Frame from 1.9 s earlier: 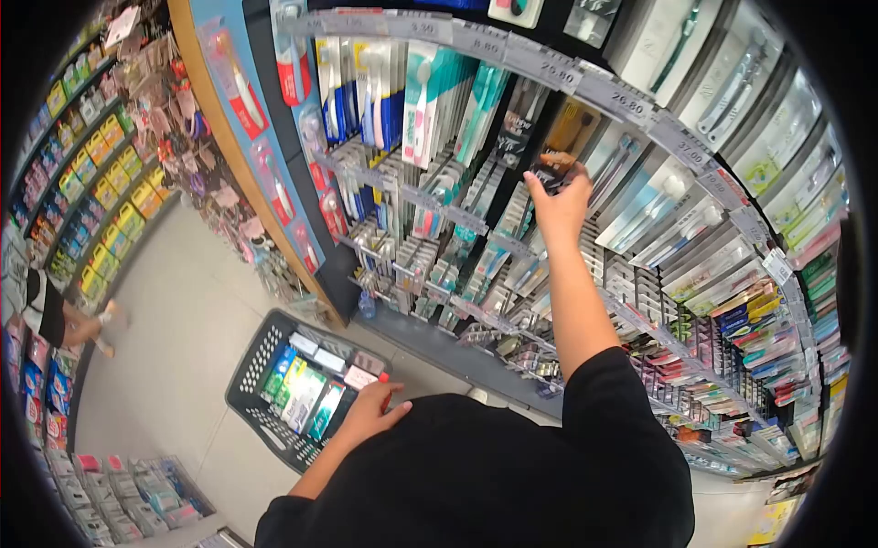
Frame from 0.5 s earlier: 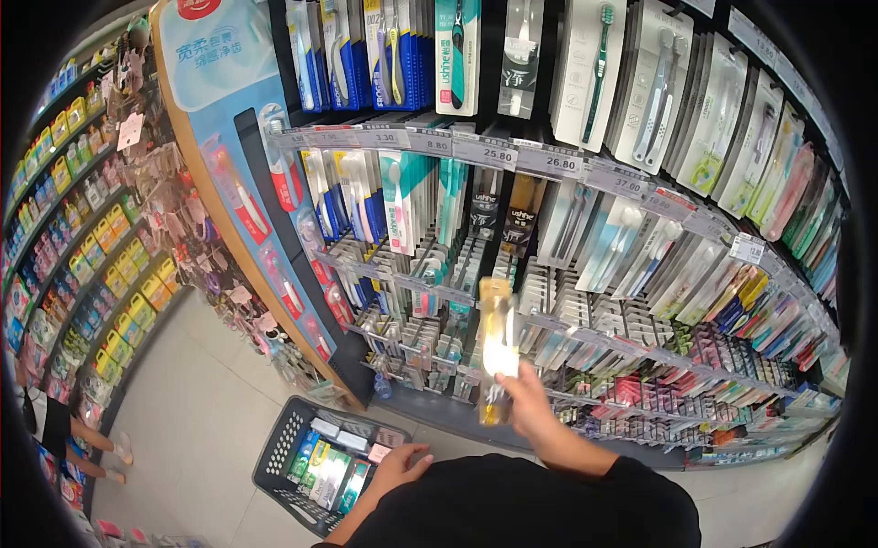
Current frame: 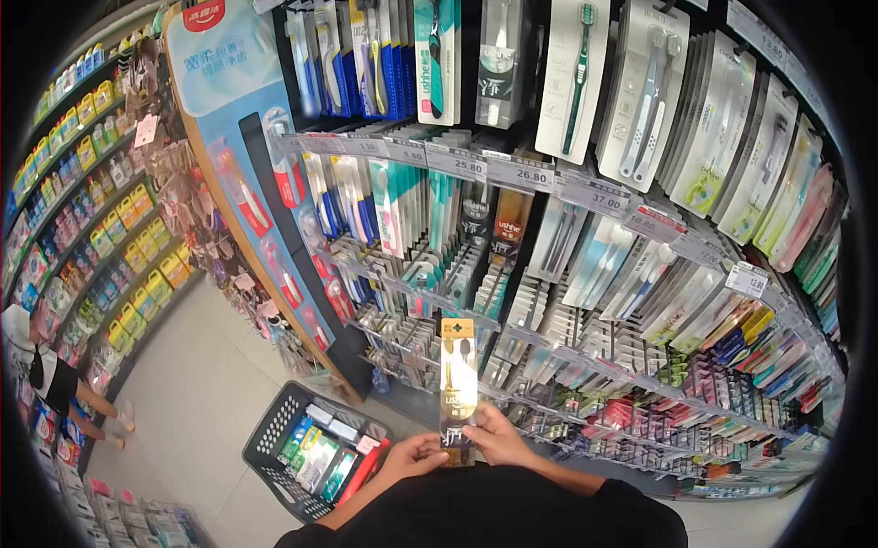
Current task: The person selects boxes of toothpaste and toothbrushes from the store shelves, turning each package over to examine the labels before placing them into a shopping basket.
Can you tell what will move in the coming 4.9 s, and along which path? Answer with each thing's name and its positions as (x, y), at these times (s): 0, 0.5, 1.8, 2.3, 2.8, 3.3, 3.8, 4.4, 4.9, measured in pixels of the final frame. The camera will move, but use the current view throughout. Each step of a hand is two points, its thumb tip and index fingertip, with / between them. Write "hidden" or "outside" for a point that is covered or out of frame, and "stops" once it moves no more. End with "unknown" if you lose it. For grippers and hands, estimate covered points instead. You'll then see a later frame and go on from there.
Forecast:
gold and black Ushine toothbrush pack: (458, 388) (486, 403) (418, 392) (414, 389) (399, 398) stops
left hand: (443, 457)/(446, 440) (471, 475)/(474, 455) (410, 459)/(413, 438) (416, 451)/(406, 415) (418, 461)/(416, 424) (413, 462)/(415, 424) (416, 463)/(419, 425) stops
right hand: (464, 428)/(460, 408) (485, 471)/(474, 440) (428, 453)/(414, 432) (437, 454)/(421, 424) (430, 472)/(431, 412) (434, 468)/(429, 423) stops

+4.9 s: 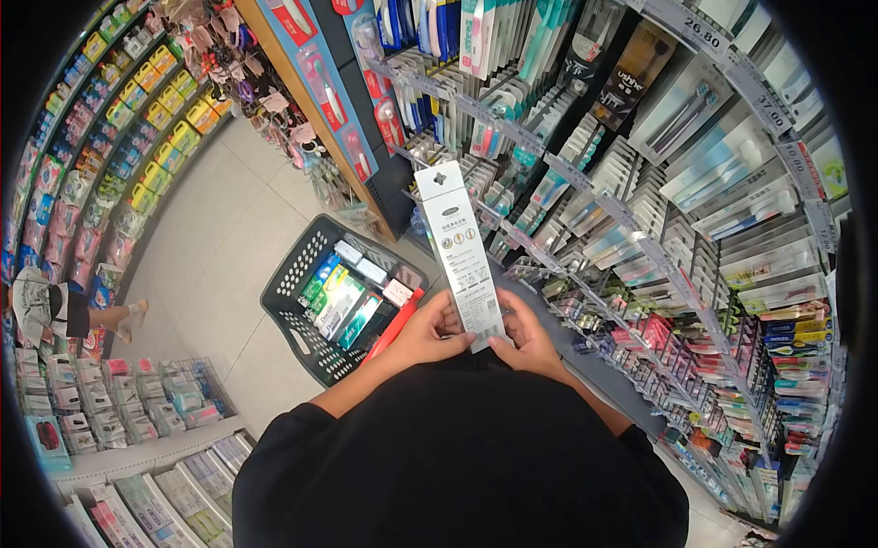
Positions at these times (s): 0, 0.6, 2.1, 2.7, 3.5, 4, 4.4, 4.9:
gold and black Ushine toothbrush pack: (461, 256) (465, 254) (392, 289) (350, 334) (370, 334) (363, 334) hidden hidden
left hand: (472, 339)/(477, 291) (466, 319)/(442, 254) (341, 271)/(333, 252) (339, 326)/(334, 323) (361, 345)/(358, 342) (348, 361)/(348, 357) (380, 325)/(378, 322) (428, 325)/(422, 302)
right hand: (490, 344)/(492, 293) (505, 333)/(489, 296) (487, 308)/(460, 306) (446, 312)/(433, 317) (461, 312)/(448, 318) (458, 311)/(446, 318) (490, 278)/(477, 279) (607, 132)/(627, 126)

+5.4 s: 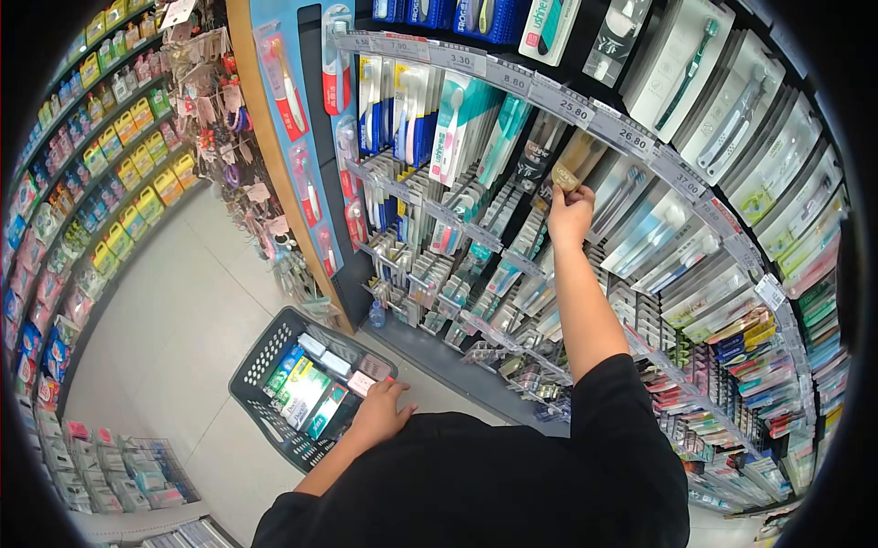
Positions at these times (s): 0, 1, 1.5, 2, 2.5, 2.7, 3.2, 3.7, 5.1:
gold and black Ushine toothbrush pack: (578, 162) (560, 233) (477, 316) (463, 325) (469, 335) (472, 335) (475, 332) (492, 344) (502, 364)
left hand: (414, 407)/(405, 387) (415, 408)/(407, 389) (431, 403)/(434, 384) (444, 412)/(441, 391) (449, 423)/(444, 400) (450, 423)/(445, 399) (450, 421)/(445, 398) stops
right hand: (556, 187)/(573, 190) (566, 260)/(557, 243) (487, 339)/(476, 327) (466, 361)/(463, 352) (469, 376)/(467, 361) (471, 378)/(467, 360) (470, 374)/(475, 369) (503, 354)/(496, 325) (528, 354)/(515, 325)

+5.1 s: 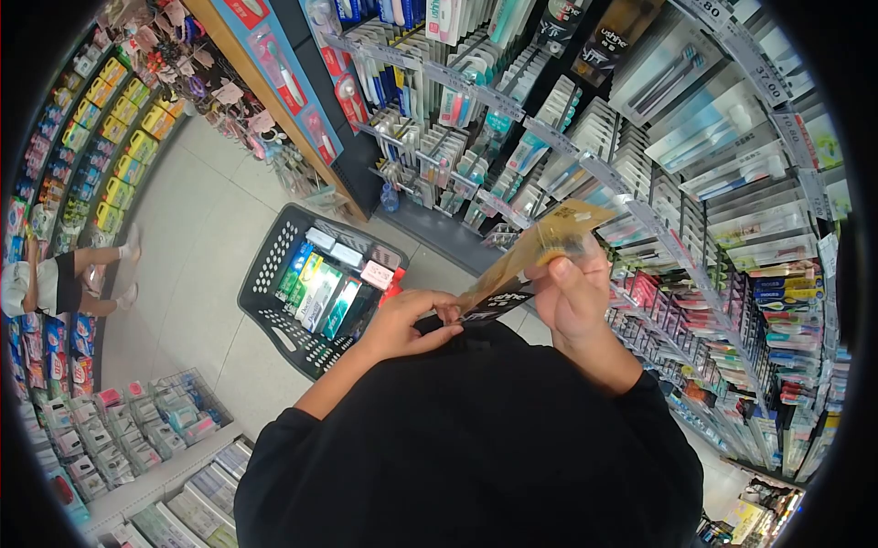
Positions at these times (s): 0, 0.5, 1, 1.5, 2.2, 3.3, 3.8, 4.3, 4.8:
gold and black Ushine toothbrush pack: (525, 267) (520, 266) (524, 276) (527, 280) (521, 268) (500, 231) (518, 235) (501, 227) (502, 230)
left hand: (456, 328)/(457, 301) (455, 330)/(453, 304) (458, 333)/(458, 307) (458, 334)/(459, 309) (457, 335)/(458, 307) (453, 327)/(446, 295) (447, 328)/(433, 271) (443, 316)/(405, 272) (445, 320)/(407, 276)
right hand: (562, 262)/(544, 217) (543, 261)/(544, 204) (550, 276)/(537, 237) (540, 286)/(542, 238) (567, 261)/(545, 211) (478, 277)/(498, 209) (518, 266)/(515, 192) (518, 254)/(505, 211) (517, 261)/(505, 217)

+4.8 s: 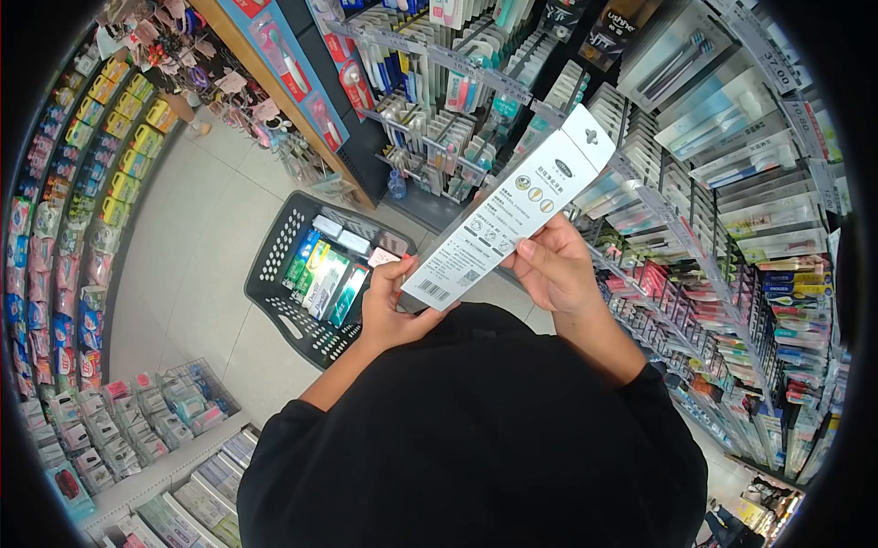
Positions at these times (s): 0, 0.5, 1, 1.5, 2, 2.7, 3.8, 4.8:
gold and black Ushine toothbrush pack: (509, 212) (511, 214) (512, 214) (506, 226) (494, 216) (475, 202) (357, 291) (379, 316)
left hand: (451, 305)/(412, 260) (451, 306)/(415, 262) (453, 307)/(414, 264) (434, 317)/(447, 275) (385, 267)/(429, 323) (364, 250)/(396, 252) (322, 288)/(321, 286) (355, 341)/(357, 340)
right hand: (525, 243)/(511, 198) (525, 245)/(511, 200) (524, 244)/(509, 198) (529, 248)/(535, 187) (536, 213)/(538, 184) (490, 217)/(491, 191) (374, 276)/(365, 259) (463, 256)/(460, 257)

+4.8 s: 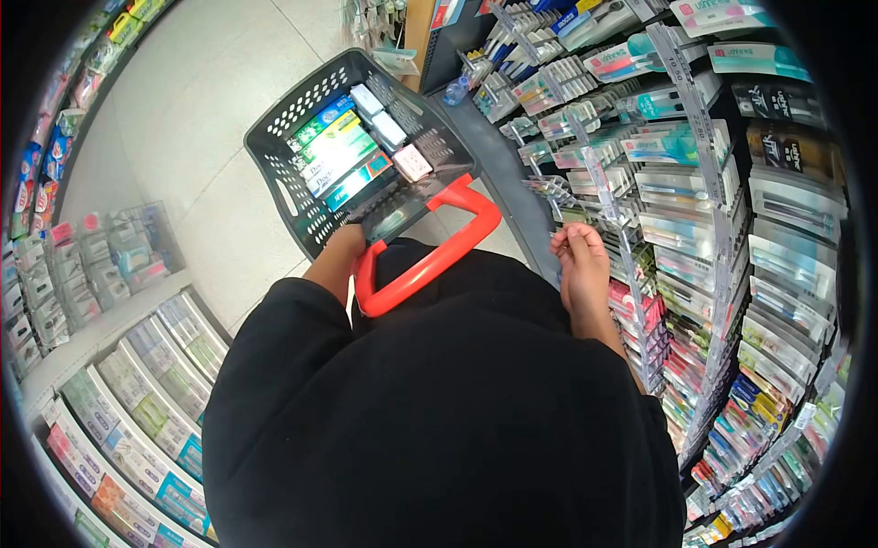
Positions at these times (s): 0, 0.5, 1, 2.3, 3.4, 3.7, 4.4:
gold and black Ushine toothbrush pack: (380, 215) hidden hidden hidden (357, 211) stops
dark gray shopping basket with red handle: (357, 158) (357, 158) (393, 164) (340, 228) (371, 181) (329, 184) (336, 249)
left hand: (360, 241)/(361, 240) (399, 221)/(387, 220) (512, 263)/(489, 221) (403, 342)/(396, 315) (324, 333)/(333, 327) (273, 335)/(284, 324) (196, 279)/(206, 273)
right hand: (573, 229)/(566, 226) (593, 245)/(586, 243) (600, 281)/(591, 279) (415, 360)/(421, 337) (337, 338)/(356, 330) (286, 348)/(305, 348) (190, 287)/(203, 302)

